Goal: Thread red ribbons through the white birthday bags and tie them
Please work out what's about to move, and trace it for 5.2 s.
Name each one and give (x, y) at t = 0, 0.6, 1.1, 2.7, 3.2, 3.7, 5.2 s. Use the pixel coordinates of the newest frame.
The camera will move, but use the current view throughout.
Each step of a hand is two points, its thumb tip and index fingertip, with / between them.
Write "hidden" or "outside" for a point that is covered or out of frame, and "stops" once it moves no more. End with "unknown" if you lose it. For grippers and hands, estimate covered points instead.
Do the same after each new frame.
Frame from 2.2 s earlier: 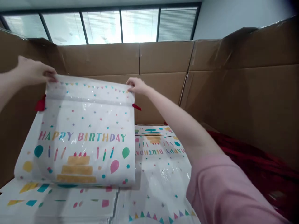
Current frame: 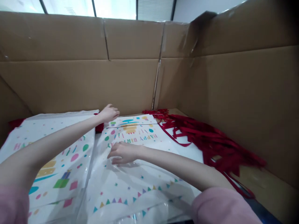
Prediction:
red ribbon: hidden hidden (207, 136) (134, 109) (118, 101) hidden (152, 128)
left hand: (119, 115)/(117, 117) (193, 146)/(190, 141) (189, 134)/(186, 135) (107, 98)/(104, 99) (88, 91)/(86, 90) unknown
right hand: (112, 163)/(109, 158) (217, 148)/(212, 148) (232, 144)/(231, 139) (212, 137)/(210, 136) (218, 134)/(213, 134) (210, 135)/(209, 123) (221, 122)/(225, 122)

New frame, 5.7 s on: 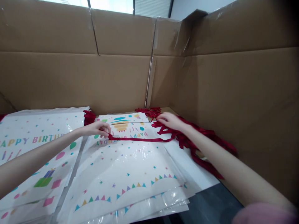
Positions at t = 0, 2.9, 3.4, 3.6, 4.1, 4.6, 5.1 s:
red ribbon: (143, 140) (142, 152) (140, 152) (140, 155) (146, 155) (170, 152) (177, 168)
thin metal threading wire: (131, 123) (106, 149) (106, 157) (105, 159) (108, 164) (140, 184) (196, 137)
left hand: (109, 135)/(108, 134) (71, 159)/(71, 165) (72, 165)/(70, 172) (69, 170)/(68, 177) (65, 193)/(69, 194) (125, 214)/(129, 211) (137, 190)/(139, 170)
right hand: (162, 121)/(159, 121) (144, 140)/(144, 141) (145, 143)/(144, 137) (146, 144)/(141, 144) (153, 139)/(149, 139) (182, 105)/(181, 114) (189, 125)/(195, 131)

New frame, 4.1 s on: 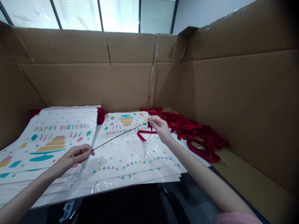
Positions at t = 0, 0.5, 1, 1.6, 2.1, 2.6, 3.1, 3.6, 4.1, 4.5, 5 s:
white birthday bag: (128, 144) (128, 144) (128, 144) (127, 152) stops
red ribbon: (146, 133) (164, 132) (170, 147) (167, 150) (167, 149) (166, 149) (166, 149) (166, 149) (168, 152) (166, 149) (166, 148)
thin metal threading wire: (119, 136) (140, 145) (183, 120) (180, 175) (181, 178) (180, 182) (180, 185) (180, 185) (178, 165) hidden hidden
left hand: (92, 151)/(92, 156) (130, 159)/(133, 163) (139, 163)/(141, 151) (159, 165)/(159, 156) (161, 162)/(162, 160) (162, 159)/(161, 158) (164, 159)/(161, 159) stops
right hand: (150, 121)/(148, 122) (171, 96)/(171, 103) (179, 113)/(183, 117) (171, 158)/(176, 160) (171, 159)/(176, 162) (167, 159)/(172, 160) (167, 158)/(171, 160) (166, 160)/(170, 161) (168, 155)/(174, 156) (163, 161)/(169, 158) (162, 163)/(167, 160)

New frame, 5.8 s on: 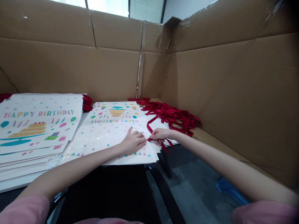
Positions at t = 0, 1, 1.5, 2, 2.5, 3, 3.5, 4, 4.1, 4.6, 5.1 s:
red ribbon: (150, 128) (151, 128) (151, 128) (151, 128) (151, 126) (153, 129) (153, 129) (165, 136) (167, 137) (156, 137) (159, 138)
thin metal threading wire: (187, 141) (215, 150) (202, 144) (193, 139) (192, 137) (199, 145) (196, 146) (163, 143) stops
left hand: (146, 143)/(146, 143) (146, 144)/(146, 143) (146, 144)/(147, 136) (149, 144)/(148, 135) (151, 145)/(149, 133) stops
right hand: (147, 139)/(155, 141) (150, 138)/(156, 142) (151, 140)/(154, 140) (152, 139)/(153, 139) (149, 138)/(149, 138) (157, 142)/(156, 139) (151, 141)/(152, 139) (173, 142)/(175, 141) (179, 145)/(180, 143) (160, 139)/(159, 138) (166, 140)/(165, 139)

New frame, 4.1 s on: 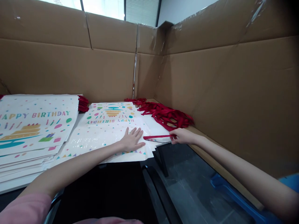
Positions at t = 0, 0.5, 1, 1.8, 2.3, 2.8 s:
white birthday bag: (109, 130) (110, 130) (112, 130) (115, 131) (117, 131) (124, 131)
red ribbon: (161, 136) (151, 136) (154, 137) (158, 137) (159, 136) (164, 134)
right hand: (173, 143)/(174, 141) (155, 138)/(154, 137) (161, 138)/(160, 138) (164, 139)/(160, 138) (162, 136)/(159, 137) (165, 139)/(165, 134)

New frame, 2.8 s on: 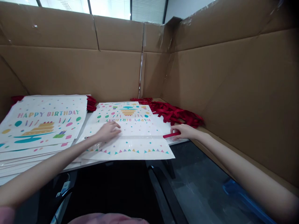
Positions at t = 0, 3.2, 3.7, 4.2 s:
white birthday bag: (130, 131) (125, 133) (143, 145) (141, 144)
red ribbon: (171, 134) hidden hidden (77, 117)
thin metal threading wire: (88, 138) hidden hidden (59, 54)
right hand: (172, 140)/(173, 134) (142, 149)/(136, 152) (135, 102)/(139, 104) (133, 110)/(132, 109)

